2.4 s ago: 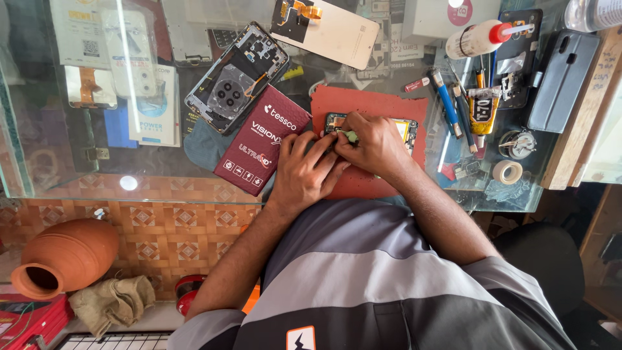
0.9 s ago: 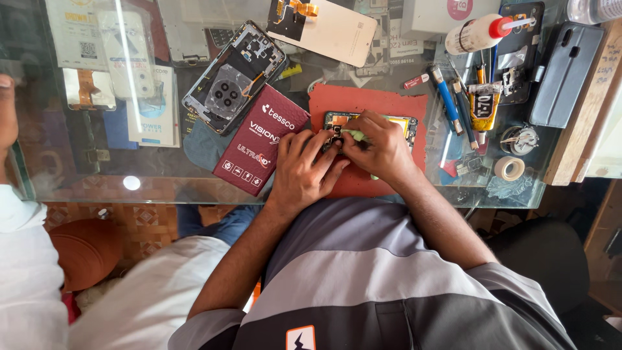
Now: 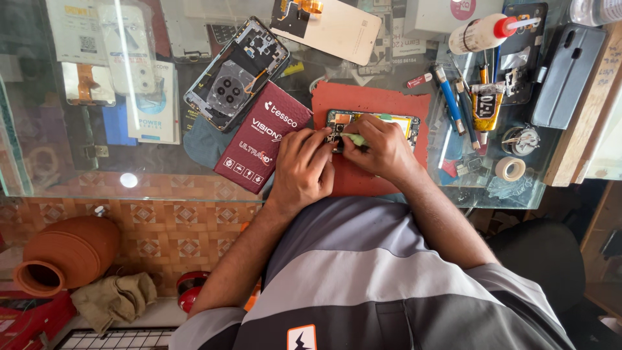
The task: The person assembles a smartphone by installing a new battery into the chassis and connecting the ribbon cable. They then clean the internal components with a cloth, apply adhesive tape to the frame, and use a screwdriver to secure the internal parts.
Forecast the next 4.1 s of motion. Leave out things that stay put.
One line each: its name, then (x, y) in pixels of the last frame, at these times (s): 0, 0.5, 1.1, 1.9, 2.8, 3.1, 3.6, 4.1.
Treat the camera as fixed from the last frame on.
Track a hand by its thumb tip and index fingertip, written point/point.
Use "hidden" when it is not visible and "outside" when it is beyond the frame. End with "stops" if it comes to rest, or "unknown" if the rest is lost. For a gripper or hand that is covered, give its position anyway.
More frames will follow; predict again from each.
grey phone midframe: (237, 73) (237, 73) (237, 73) (237, 73) (236, 65) (229, 63) (179, 53) (273, 89)
green cloth: (357, 140) (350, 143) (351, 137) (349, 136) (435, 72) (434, 76) stops
left hand: (326, 158)/(330, 141) (329, 160)/(333, 140) (328, 162)/(333, 142) (328, 161)/(331, 142) (253, 93)/(208, 33) (244, 83)/(215, 38) (165, 63)/(178, 44) (238, 106)/(283, 71)
right hand: (345, 139)/(350, 132) (341, 143)/(346, 134) (341, 135)/(348, 128) (340, 135)/(348, 128) (400, 100)/(409, 81) (393, 114)/(399, 94) (380, 120)/(386, 101) (363, 151)/(353, 135)

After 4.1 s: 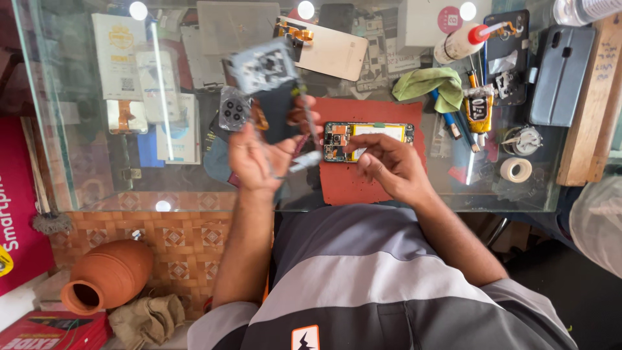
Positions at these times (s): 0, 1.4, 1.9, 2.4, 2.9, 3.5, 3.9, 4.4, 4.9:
grey phone midframe: (277, 105) (375, 179) (368, 179) (369, 178) (369, 180) (379, 139) (376, 141) stops
left hand: (247, 121)/(285, 89) (333, 195)/(338, 187) (332, 195)/(337, 187) (333, 196)/(337, 187) (335, 195)/(335, 189) (337, 151)/(336, 127) (338, 134)/(341, 110) (349, 171)/(345, 122) (342, 173)/(343, 126)
right hand: (364, 157)/(355, 143) (360, 169)/(360, 161) (364, 166)/(355, 158) (363, 166)/(353, 150) (363, 173)/(358, 159) (435, 149)/(440, 112) (401, 171)/(417, 114) (405, 175)/(413, 122) (402, 177)/(414, 122)

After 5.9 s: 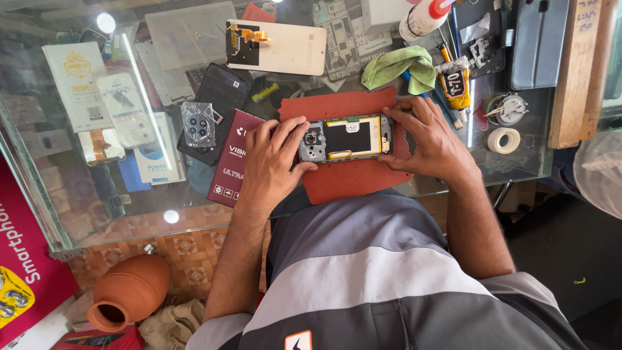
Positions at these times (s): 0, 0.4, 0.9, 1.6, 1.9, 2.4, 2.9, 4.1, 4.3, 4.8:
opened smartphone with yellow-edged battery: (344, 139) (344, 139) (343, 139) (344, 136) (343, 135) (342, 134) (340, 129) (348, 133) (351, 131) (352, 152)
grey phone midframe: (344, 139) (344, 139) (344, 139) (346, 136) (345, 134) (345, 135) (343, 131) (350, 133) (353, 128) (357, 153)
left hand: (316, 169)/(305, 123) (319, 168)/(307, 124) (321, 168)/(312, 128) (336, 162)/(315, 124) (338, 161)/(314, 124) (341, 162)/(311, 123) (312, 160)/(306, 119) (322, 140)/(327, 128) (317, 147)/(315, 120) (336, 165)/(342, 148)
right hand: (385, 160)/(387, 108) (386, 160)/(387, 107) (386, 162)/(384, 112) (365, 160)/(384, 106) (371, 161)/(384, 107) (383, 159)/(381, 108) (378, 157)/(386, 101) (374, 137)/(377, 126) (376, 136)/(383, 127) (372, 167)/(381, 132)

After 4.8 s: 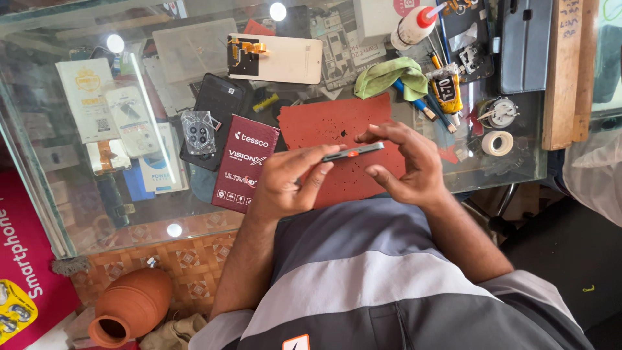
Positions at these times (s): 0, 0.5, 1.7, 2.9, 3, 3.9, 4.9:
opened smartphone with yellow-edged battery: (348, 154) (355, 162) (347, 152) (335, 148) (335, 148) (322, 158) (353, 166)
grey phone midframe: (350, 152) (355, 161) (347, 151) (335, 146) (335, 143) (322, 156) (353, 166)
left hand: (330, 164)/(335, 147) (351, 164)/(354, 152) (339, 164)/(337, 138) (314, 168)/(300, 140) (313, 163)/(301, 141) (321, 162)/(315, 148) (332, 168)/(348, 149)
right hand: (366, 166)/(373, 132) (371, 160)/(375, 154) (363, 155)/(360, 143) (359, 149)/(362, 139) (360, 146)/(363, 137) (418, 129)/(430, 112) (376, 170)/(380, 155)

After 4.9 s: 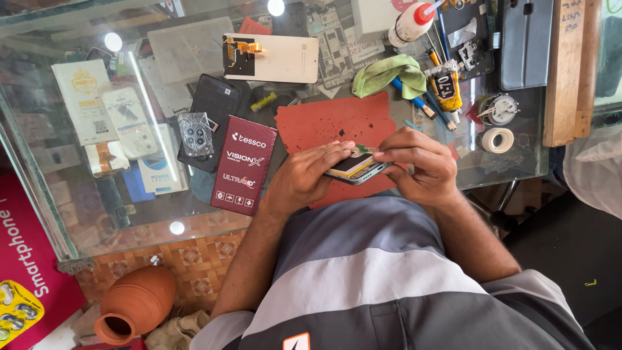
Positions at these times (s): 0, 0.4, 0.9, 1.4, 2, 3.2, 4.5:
opened smartphone with yellow-edged battery: (352, 165) (348, 176) (337, 164) (343, 159) (352, 161) (341, 164) (341, 163)
grey phone midframe: (352, 165) (348, 176) (337, 164) (343, 159) (352, 161) (341, 164) (341, 163)
left hand: (331, 168)/(347, 148) (358, 190)/(354, 151) (348, 173)/(344, 154) (351, 169)/(346, 151) (356, 175)/(354, 155) (378, 183)/(368, 165) (381, 188)/(368, 166)
right hand: (374, 170)/(378, 154) (364, 177)/(366, 165) (485, 117)/(483, 105) (491, 109)/(501, 112) (394, 135)/(398, 122) (380, 172)/(391, 171) (374, 173)/(386, 172)

